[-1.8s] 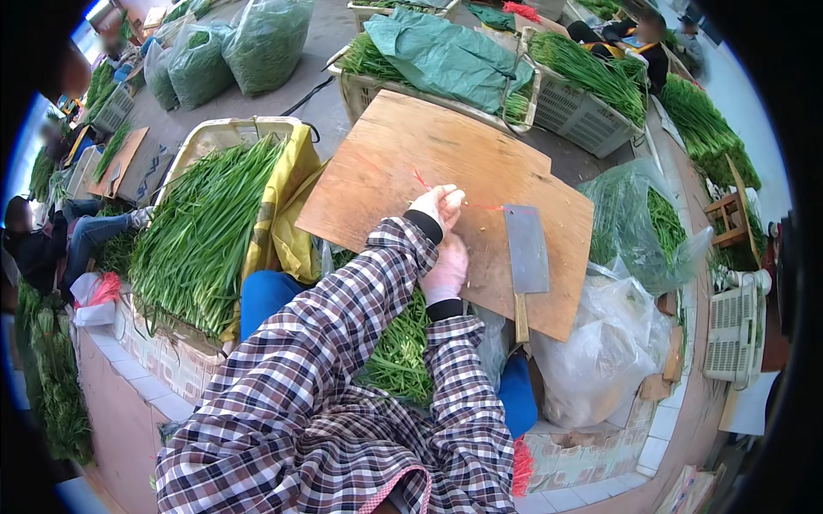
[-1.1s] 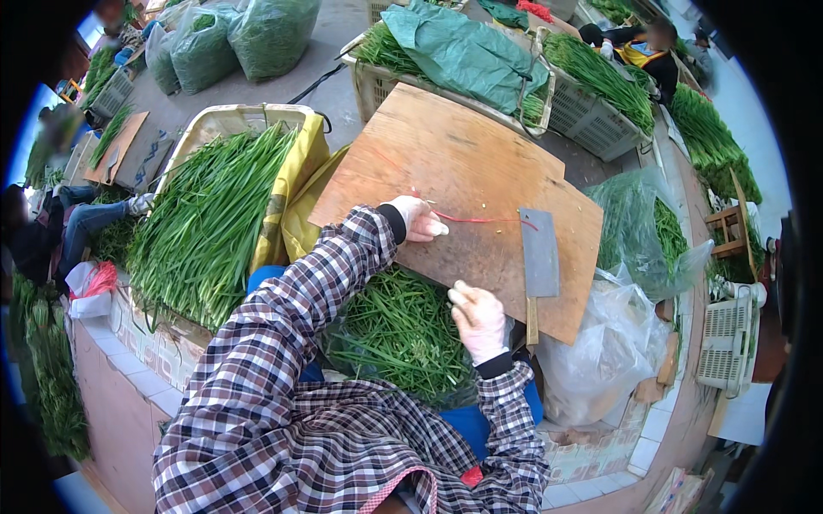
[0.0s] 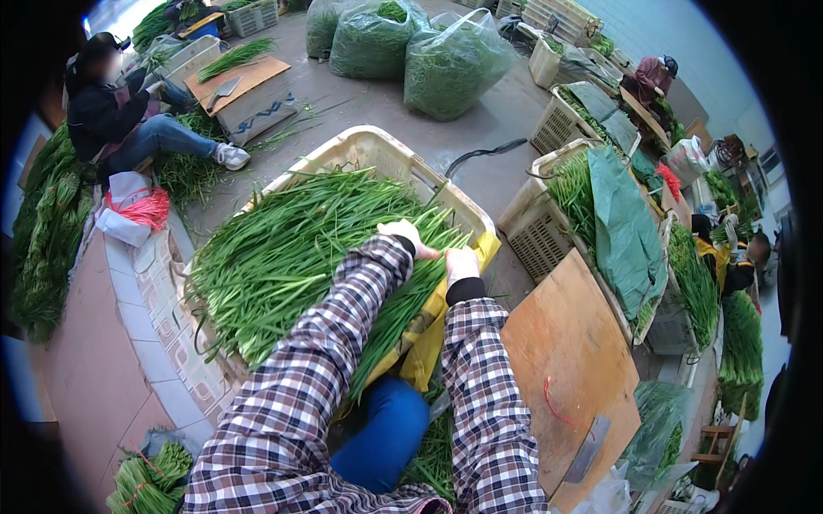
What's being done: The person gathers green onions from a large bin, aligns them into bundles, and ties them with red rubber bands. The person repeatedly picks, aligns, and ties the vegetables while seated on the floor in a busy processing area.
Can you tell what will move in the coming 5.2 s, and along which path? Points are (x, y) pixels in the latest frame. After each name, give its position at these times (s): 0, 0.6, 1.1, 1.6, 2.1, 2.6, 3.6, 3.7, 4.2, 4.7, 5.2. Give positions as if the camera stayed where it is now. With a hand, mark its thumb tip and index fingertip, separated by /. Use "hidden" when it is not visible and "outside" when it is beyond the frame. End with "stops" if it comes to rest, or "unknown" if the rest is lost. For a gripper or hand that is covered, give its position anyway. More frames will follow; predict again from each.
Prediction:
bunch of green onions: (409, 298) (392, 314) (394, 312) (389, 315) (383, 314) (379, 319) (391, 293) (393, 292) (402, 291) (398, 288) (403, 302)
left hand: (442, 257)/(407, 225) (423, 260)/(411, 231) (428, 268)/(425, 239) (415, 219)/(415, 211) (407, 247)/(422, 227) (398, 251)/(415, 232) (431, 196)/(452, 222) (434, 201)/(451, 226) (438, 274)/(460, 247) (431, 256)/(444, 235) (435, 277)/(449, 258)
right hand: (451, 253)/(452, 250) (428, 251)/(423, 252) (451, 232)/(436, 236) (430, 254)/(432, 251) (427, 247)/(431, 248) (416, 245)/(416, 244) (426, 253)/(433, 242) (426, 247)/(437, 236) (439, 224)/(449, 215) (462, 240)/(483, 231) (427, 231)/(459, 195)

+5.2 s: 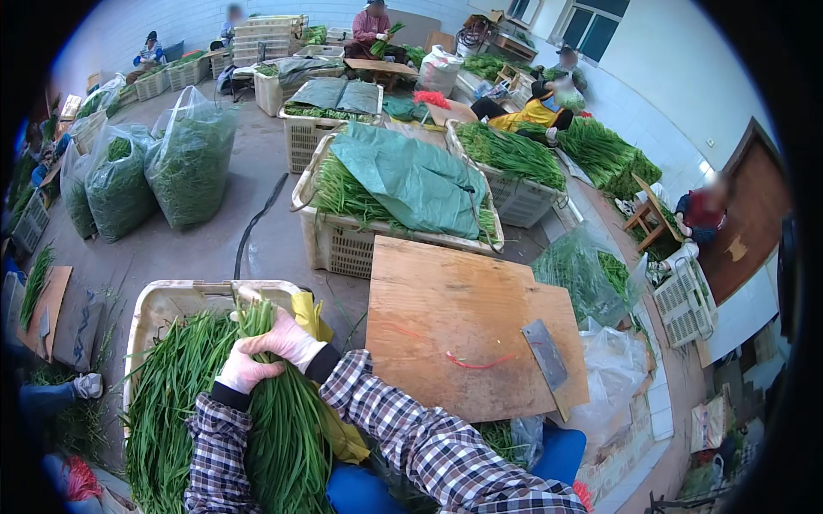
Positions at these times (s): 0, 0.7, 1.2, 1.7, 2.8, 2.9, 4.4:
bunch of green onions: (280, 411) (279, 417) (283, 374) (445, 137) (543, 478) (544, 479) (461, 318)
left hand: (284, 370)/(281, 343) (281, 383)/(276, 336) (254, 342)/(266, 341) (169, 340)/(168, 330) (497, 427)/(534, 401) (499, 428)/(535, 403) (494, 332)/(479, 280)
right hand: (242, 346)/(241, 291) (247, 352)/(240, 329) (279, 274)/(281, 250) outside outside outside (462, 417)/(467, 381)

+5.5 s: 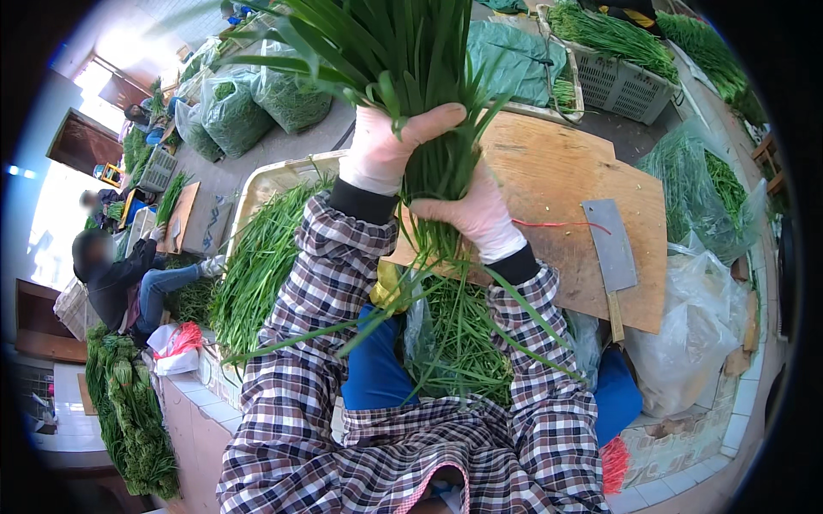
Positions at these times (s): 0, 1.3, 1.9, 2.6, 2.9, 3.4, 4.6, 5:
bunch of green onions: (418, 90) (418, 269) (399, 255) (416, 256) (414, 257) (421, 255) (401, 259) (402, 261)
left hand: (457, 121)/(446, 81) (366, 205)/(381, 197) (368, 203)/(379, 200) (382, 199)/(388, 196) (384, 200)/(390, 198) (385, 196)/(390, 192) (350, 200)/(363, 198) (344, 202)/(359, 201)
right hand: (415, 214)/(450, 141) (502, 341)/(533, 284) (448, 310)/(442, 249) (479, 285)/(472, 270) (478, 302)/(478, 243) (478, 258)/(452, 237) (566, 375)/(566, 367) (532, 357)/(535, 343)

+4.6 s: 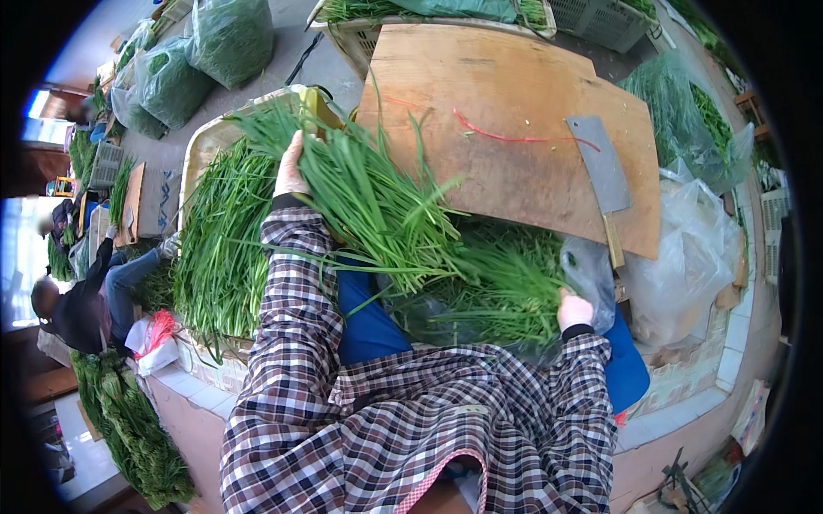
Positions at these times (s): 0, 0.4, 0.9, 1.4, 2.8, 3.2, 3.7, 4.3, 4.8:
right hand: (560, 303)/(559, 294) (525, 287)/(526, 271) (429, 231)/(439, 218) (544, 302)/(549, 298) (445, 224)/(442, 172) (475, 240)/(465, 218) (532, 275)/(534, 257) (485, 262)/(490, 264) (478, 278)/(486, 238)

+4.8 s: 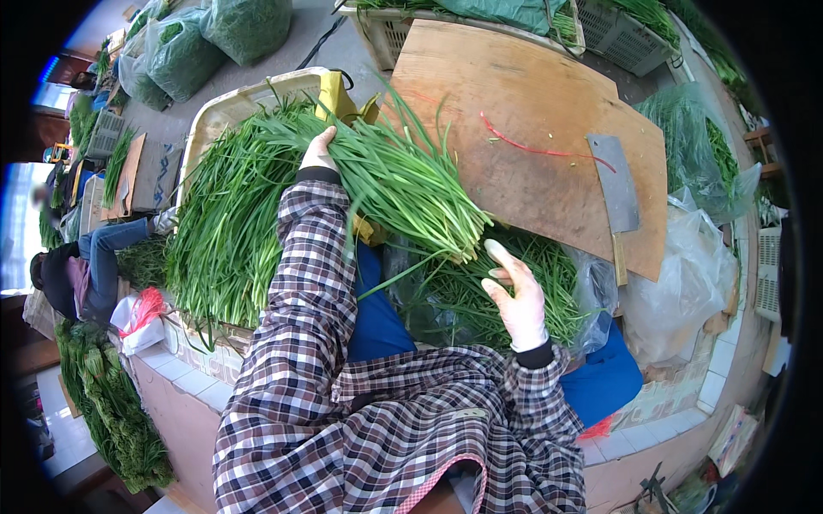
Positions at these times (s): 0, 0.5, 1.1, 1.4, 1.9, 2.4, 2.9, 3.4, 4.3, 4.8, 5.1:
left hand: (330, 126)/(343, 124) (326, 130)/(336, 128) (326, 134)/(337, 131) (327, 133)/(338, 132) (326, 135)/(339, 132) (326, 133)/(337, 132) (329, 131)/(339, 130) (332, 127)/(339, 124) (326, 113)/(339, 112) (340, 101)/(351, 100) (349, 109)/(354, 108)
right hand: (488, 283)/(499, 244) (458, 238)/(470, 250) (469, 280)/(462, 262) (484, 275)/(469, 277) (486, 262)/(474, 269) (458, 238)/(463, 222) (492, 287)/(491, 286) (506, 240)/(503, 250) (491, 273)/(473, 276) (461, 288)/(454, 286) (524, 317)/(524, 310)

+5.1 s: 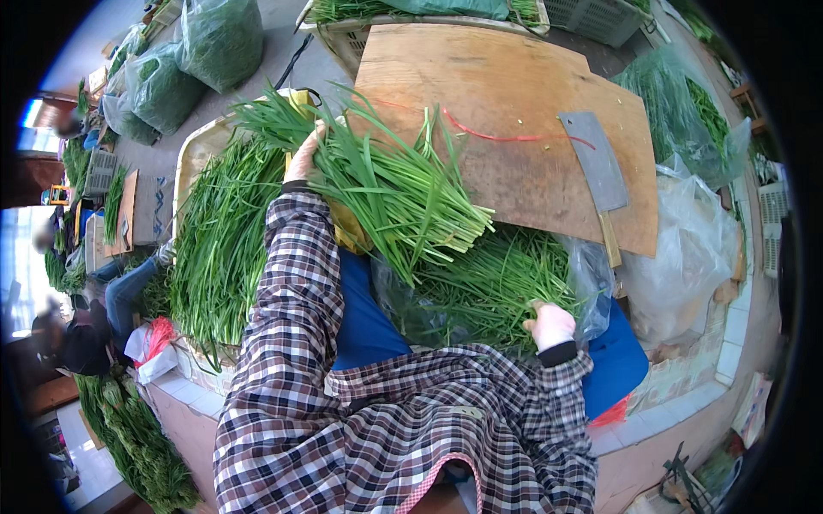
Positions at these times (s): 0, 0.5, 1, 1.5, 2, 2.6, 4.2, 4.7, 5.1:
left hand: (321, 125)/(326, 123) (326, 119)/(335, 121) (333, 121)/(342, 124) (331, 124)/(340, 126) stops
right hand: (519, 308)/(519, 301) (414, 216)/(448, 224) (524, 295)/(536, 290) (501, 310)/(501, 293) (443, 248)/(448, 235) (449, 207)/(450, 209) (405, 233)/(402, 224) (425, 250)/(416, 247) (463, 286)/(460, 269)

